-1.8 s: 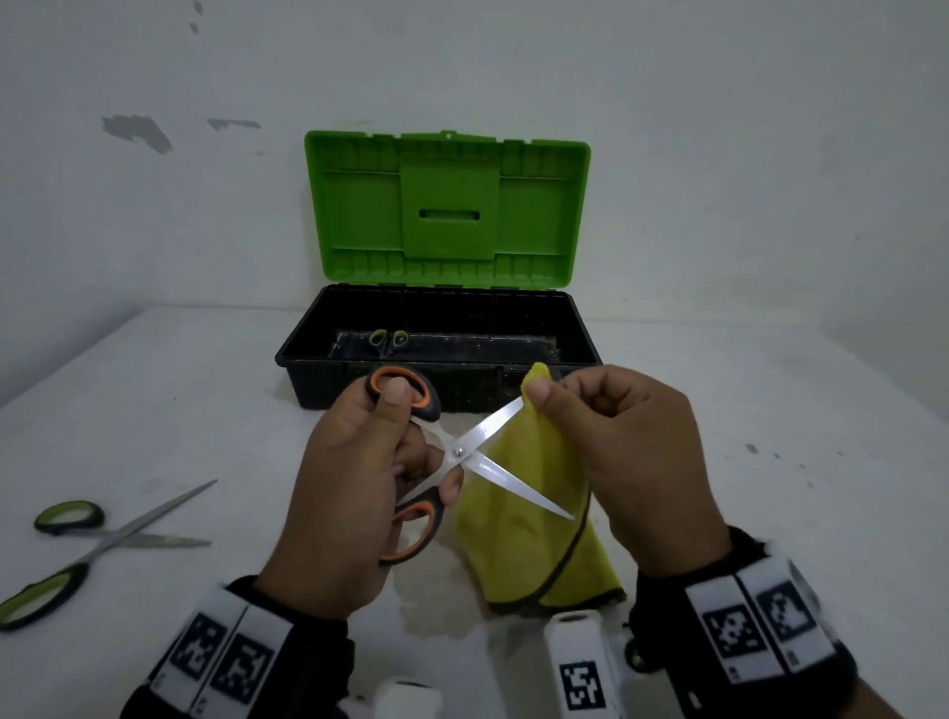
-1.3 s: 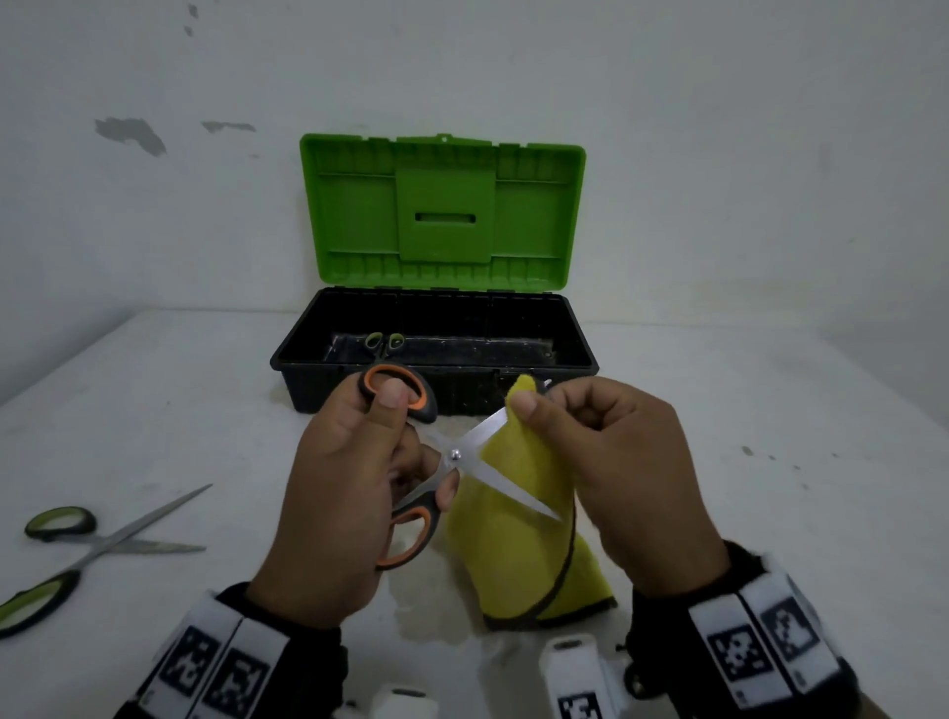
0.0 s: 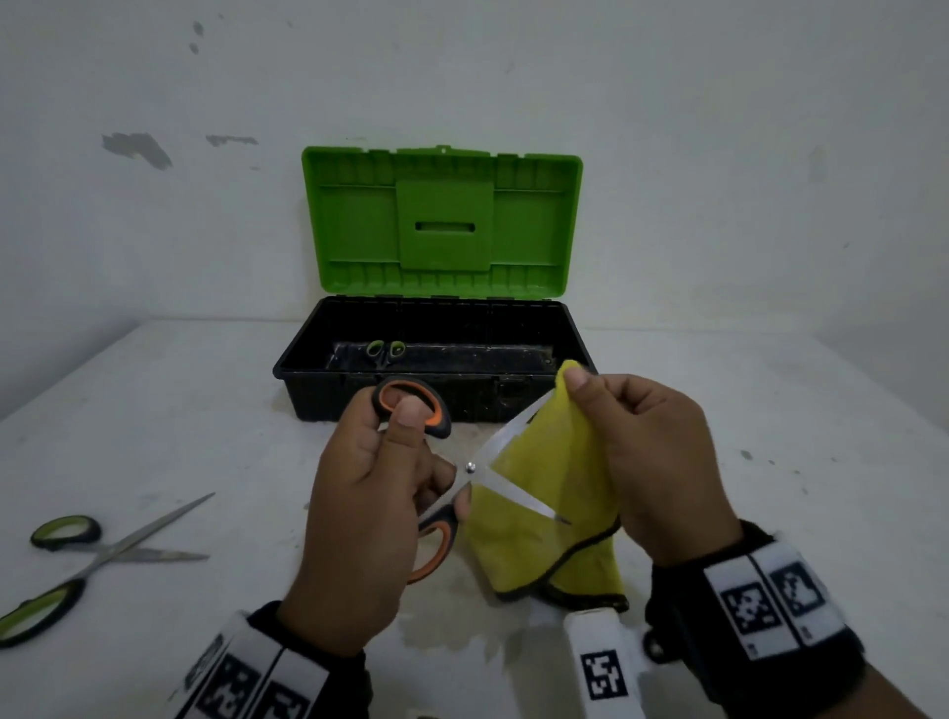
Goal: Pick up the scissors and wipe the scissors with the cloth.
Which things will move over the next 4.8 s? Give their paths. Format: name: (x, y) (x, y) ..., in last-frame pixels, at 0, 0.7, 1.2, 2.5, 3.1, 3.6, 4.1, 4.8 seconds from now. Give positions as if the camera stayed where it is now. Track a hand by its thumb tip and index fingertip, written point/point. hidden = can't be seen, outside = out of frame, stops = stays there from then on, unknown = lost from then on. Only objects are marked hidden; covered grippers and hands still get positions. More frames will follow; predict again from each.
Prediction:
orange-and-black-handled scissors: (472, 467) (465, 462) (462, 464) (444, 451) (451, 456) (450, 474) (465, 487) (469, 517)
yellow and gray cloth: (549, 501) (514, 556) (510, 545) (501, 555) (504, 555) (486, 572) (541, 525) (527, 541)
left hand: (409, 403)/(436, 424) (402, 396)/(431, 424) (396, 403)/(428, 428) (397, 374)/(430, 406) (413, 384)/(429, 435) (417, 401)/(444, 444) (432, 406)/(448, 467) (457, 432)/(470, 475)
right hand: (570, 368)/(574, 416) (491, 435)/(514, 467) (495, 428)/(517, 464) (497, 457)/(482, 450) (506, 431)/(503, 431) (484, 458)/(473, 459) (555, 400)/(561, 411) (506, 447)/(515, 449)

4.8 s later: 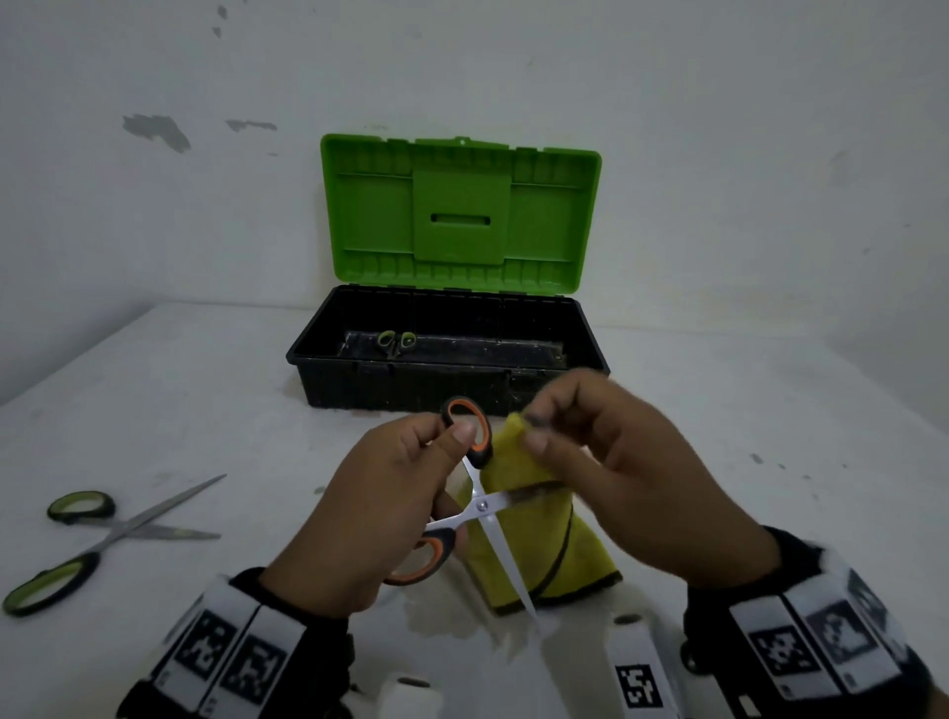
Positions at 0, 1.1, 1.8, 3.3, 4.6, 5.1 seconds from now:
orange-and-black-handled scissors: (482, 506) (471, 511) (456, 459) (432, 423) (456, 398) hidden
yellow and gray cloth: (541, 531) (547, 566) (486, 535) (554, 537) (539, 521) (539, 521)
left hand: (472, 421)/(484, 464) (461, 426)/(466, 456) (410, 398)/(437, 430) (358, 392)/(395, 405) (440, 415)/(434, 409) unknown
right hand: (523, 437)/(531, 440) (542, 504)/(541, 521) (498, 464)/(485, 471) (576, 467)/(590, 462) (454, 415)/(459, 428) unknown

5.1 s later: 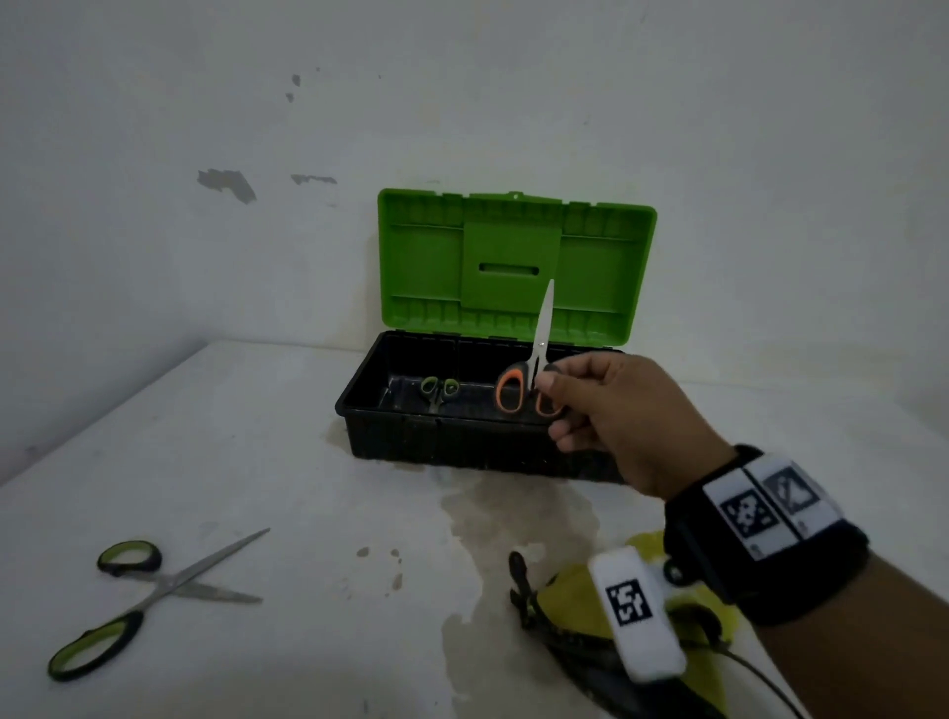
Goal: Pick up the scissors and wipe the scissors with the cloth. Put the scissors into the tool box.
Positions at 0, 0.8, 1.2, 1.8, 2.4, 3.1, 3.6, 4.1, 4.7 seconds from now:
large green-and-black-handled scissors: (169, 584) (169, 584) (169, 584) (169, 584) hidden hidden hidden hidden (524, 477)

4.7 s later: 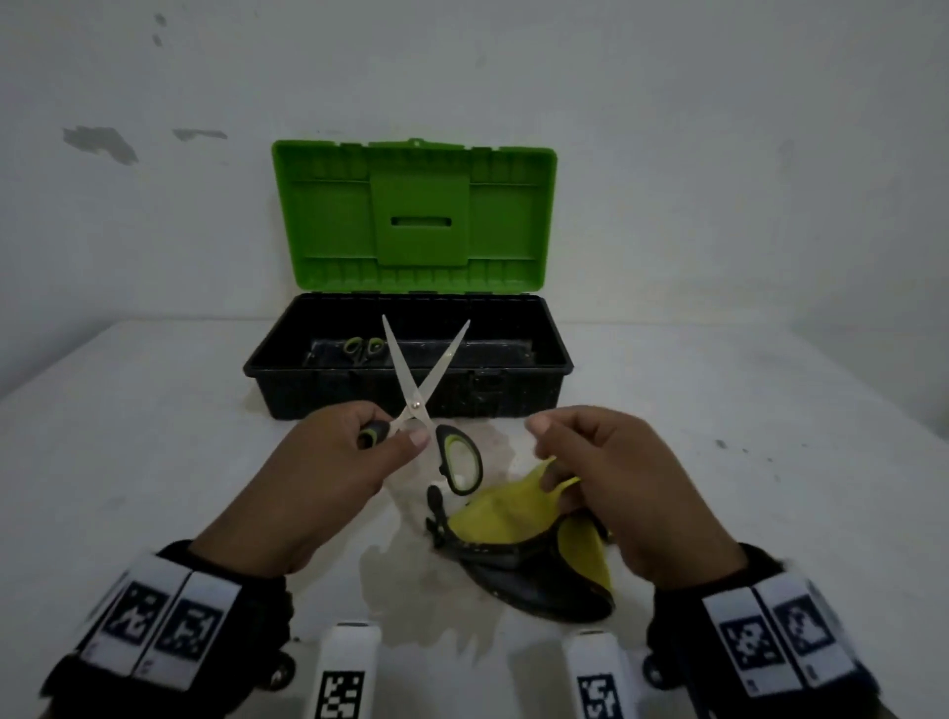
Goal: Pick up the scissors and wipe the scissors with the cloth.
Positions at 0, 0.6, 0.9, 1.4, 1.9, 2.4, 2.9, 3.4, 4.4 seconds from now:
large green-and-black-handled scissors: (415, 405) (425, 395) (430, 371) (445, 376) (448, 404) (453, 429) (454, 451) (450, 452) (460, 440)
yellow and gray cloth: (531, 537) (535, 528) (551, 485) (483, 492) (489, 516) (507, 535) (519, 522) (514, 532) (521, 498)
left hand: (424, 421)/(405, 449) (435, 405)/(410, 436) (444, 382)/(416, 407) (463, 396)/(420, 416) (469, 429)/(418, 449) (473, 454)/(423, 474) (475, 477)/(422, 500) (467, 472)/(419, 500) (479, 456)/(432, 485)
right hand: (535, 421)/(525, 438) (588, 455)/(602, 475) (605, 337)/(595, 356) (456, 379)/(476, 378) (467, 381)/(498, 403) (487, 387)/(517, 415) (512, 386)/(541, 421) (497, 394)/(524, 427) (533, 373)/(550, 389)

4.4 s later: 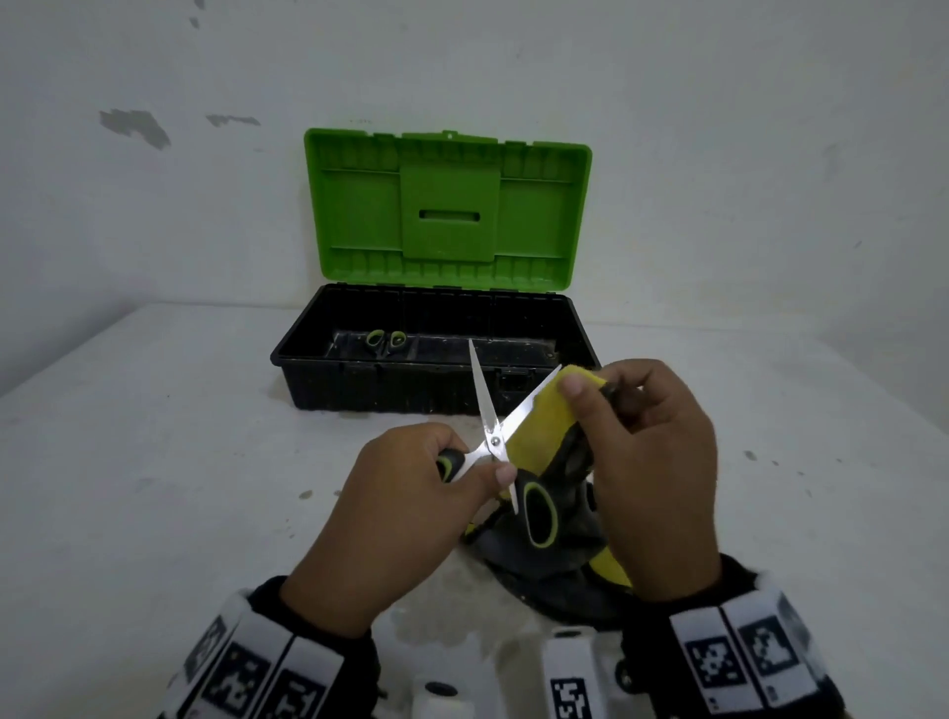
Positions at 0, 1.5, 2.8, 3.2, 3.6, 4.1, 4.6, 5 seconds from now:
yellow and gray cloth: (560, 504) (517, 538) (568, 491) (534, 545) (534, 528) (569, 494) (578, 515) (564, 519)
left hand: (516, 458)/(464, 484) (525, 463)/(456, 471) (517, 461)/(441, 480) (515, 458)/(460, 482) (513, 461)/(445, 491) (508, 471)/(430, 491) (447, 430)/(451, 443) (442, 384)/(466, 408)
right hand: (574, 375)/(591, 393) (510, 413)/(545, 447) (610, 345)/(640, 403) (512, 419)/(555, 437) (539, 396)/(586, 428) (587, 370)/(625, 414) (646, 377)/(663, 406) (581, 396)/(612, 405)

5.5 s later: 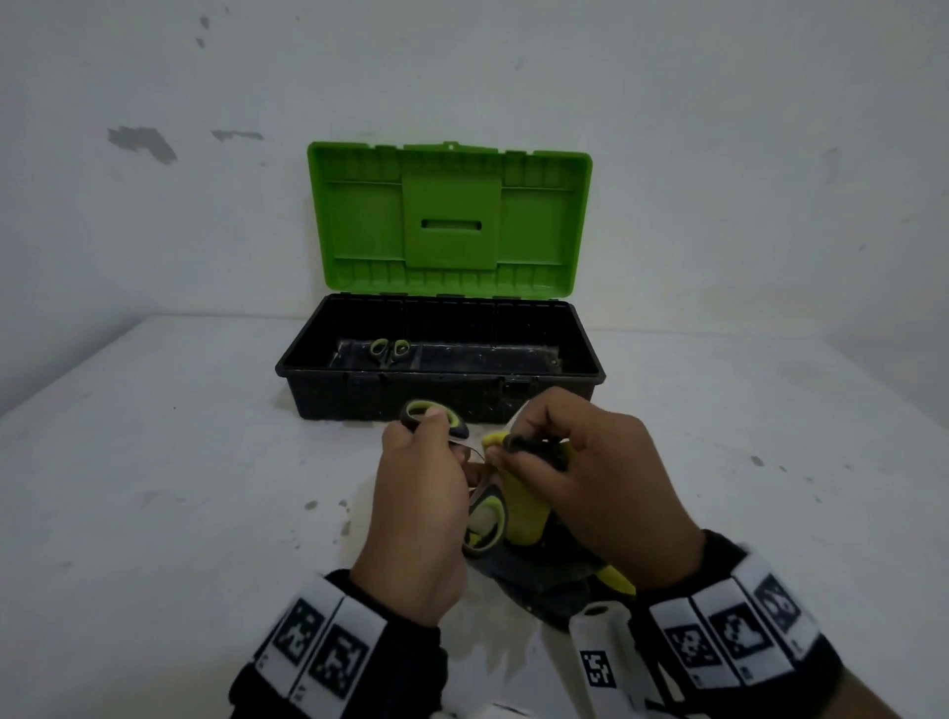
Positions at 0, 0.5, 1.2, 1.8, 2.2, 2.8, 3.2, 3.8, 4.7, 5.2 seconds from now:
large green-and-black-handled scissors: (483, 449) (493, 440) (494, 447) (488, 440) (476, 429) (486, 428) (492, 432) (496, 446) (489, 449) (483, 443)
yellow and gray cloth: (537, 541) (536, 529) (553, 519) (546, 520) (574, 500) (539, 536) (536, 537) (543, 535) (564, 512) (537, 542)
left hand: (435, 405)/(454, 411) (448, 374)/(464, 393) (438, 370)/(459, 404) (427, 365)/(453, 400) (419, 362)/(443, 391) (433, 361)/(460, 382) (442, 366)/(464, 391) (446, 372)/(462, 402) (428, 379)/(459, 409) (425, 378)/(453, 407)
right hand: (491, 448)/(519, 446) (507, 411)/(562, 445) (536, 387)/(592, 425) (529, 392)/(582, 429) (616, 342)/(622, 385) (504, 427)/(502, 463) (500, 432)/(511, 435) (522, 405)/(537, 430) (575, 372)/(598, 384) (510, 445)/(511, 456)

